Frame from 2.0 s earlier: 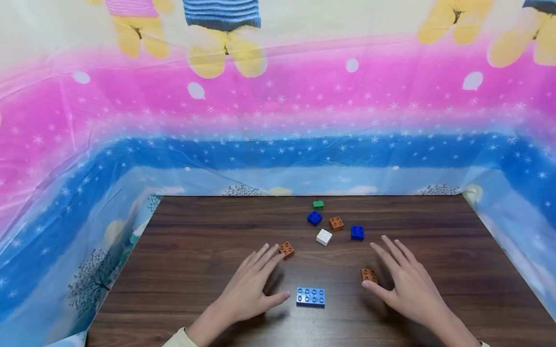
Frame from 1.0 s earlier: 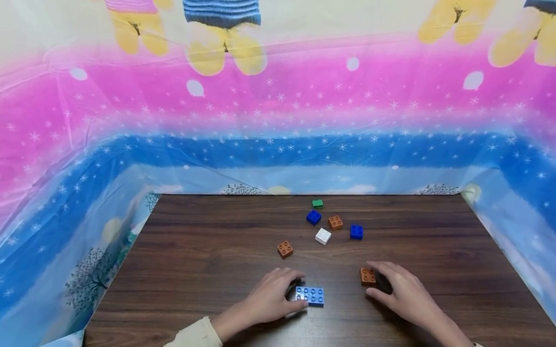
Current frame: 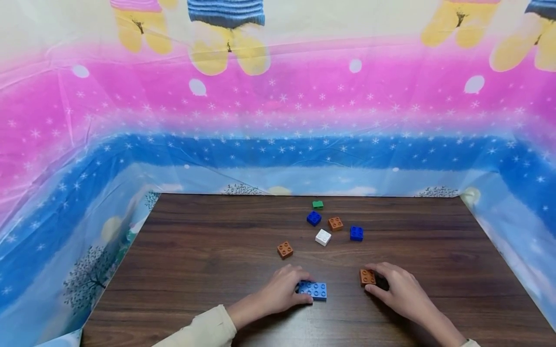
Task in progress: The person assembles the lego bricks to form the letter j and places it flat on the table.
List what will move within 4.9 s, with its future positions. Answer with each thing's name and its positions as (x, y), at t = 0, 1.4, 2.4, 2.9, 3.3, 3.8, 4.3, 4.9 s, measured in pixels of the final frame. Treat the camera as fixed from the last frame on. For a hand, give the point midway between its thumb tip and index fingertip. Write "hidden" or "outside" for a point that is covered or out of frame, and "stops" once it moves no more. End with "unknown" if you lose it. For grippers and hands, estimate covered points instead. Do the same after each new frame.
light blue 2x4 lego brick: (313, 290) (315, 268) stops
orange 2x2 lego brick: (367, 278) (359, 267) (333, 265) stops
left hand: (308, 286) (309, 263) stops
right hand: (356, 271) (348, 262) (322, 259) (319, 259) (318, 259) (318, 260) (317, 261) (311, 262)

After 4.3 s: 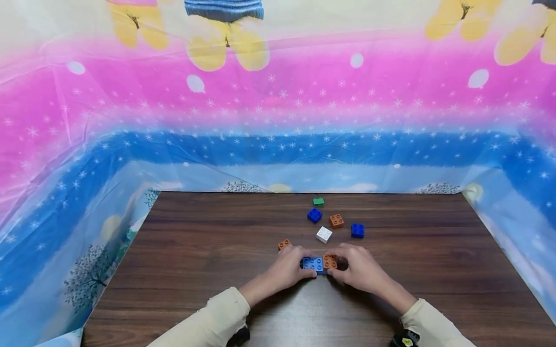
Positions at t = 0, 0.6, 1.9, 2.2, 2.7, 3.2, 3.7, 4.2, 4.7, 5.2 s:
orange 2x2 lego brick: (285, 246) (285, 246) (285, 246) (285, 246) (285, 247) (285, 245) (292, 252) (299, 262) stops
left hand: (310, 260) (311, 260) (284, 241) (284, 242) (284, 243) (283, 241) (292, 247) (298, 257) stops

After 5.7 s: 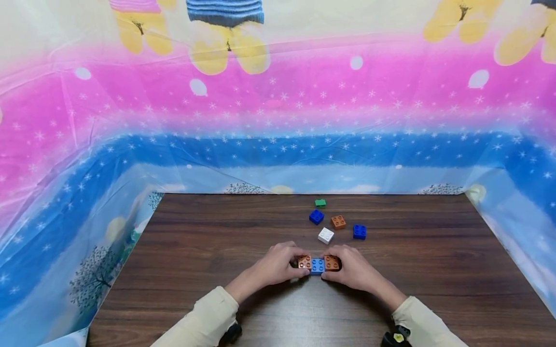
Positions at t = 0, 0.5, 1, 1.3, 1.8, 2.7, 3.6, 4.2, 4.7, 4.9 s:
left hand: (303, 258) (302, 259) (303, 260) (301, 259) (312, 259) (320, 260) stops
right hand: (313, 262) (313, 262) (313, 262) (313, 262) (313, 260) (349, 230) stops

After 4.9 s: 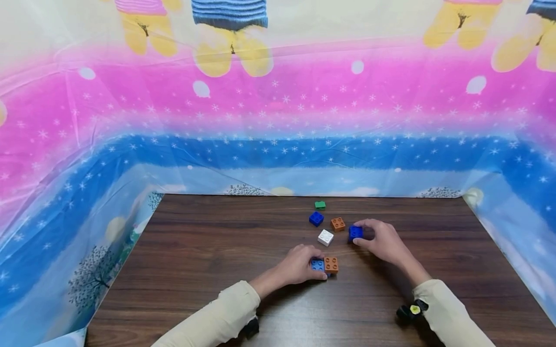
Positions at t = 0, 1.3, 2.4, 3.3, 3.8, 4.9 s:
dark blue 2x2 lego brick: (355, 233) (338, 251) (333, 260) stops
right hand: (345, 229) (327, 247) (322, 257) stops

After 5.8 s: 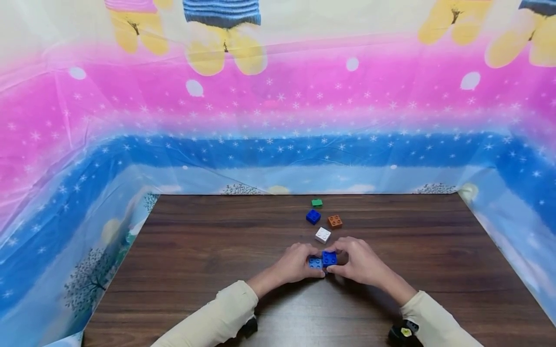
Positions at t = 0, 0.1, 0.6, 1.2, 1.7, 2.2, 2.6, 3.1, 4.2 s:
right hand: (318, 257) (318, 257) (319, 251) (327, 231) (330, 222) (329, 217) stops

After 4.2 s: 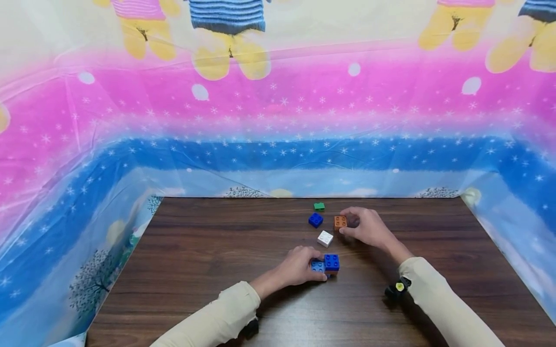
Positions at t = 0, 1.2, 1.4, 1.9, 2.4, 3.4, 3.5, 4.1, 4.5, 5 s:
orange 2x2 lego brick: (341, 222) (339, 226) (339, 232) (338, 244) (335, 253) (333, 256) stops
right hand: (332, 220) (329, 226) (329, 231) (328, 242) (325, 250) (323, 254) stops

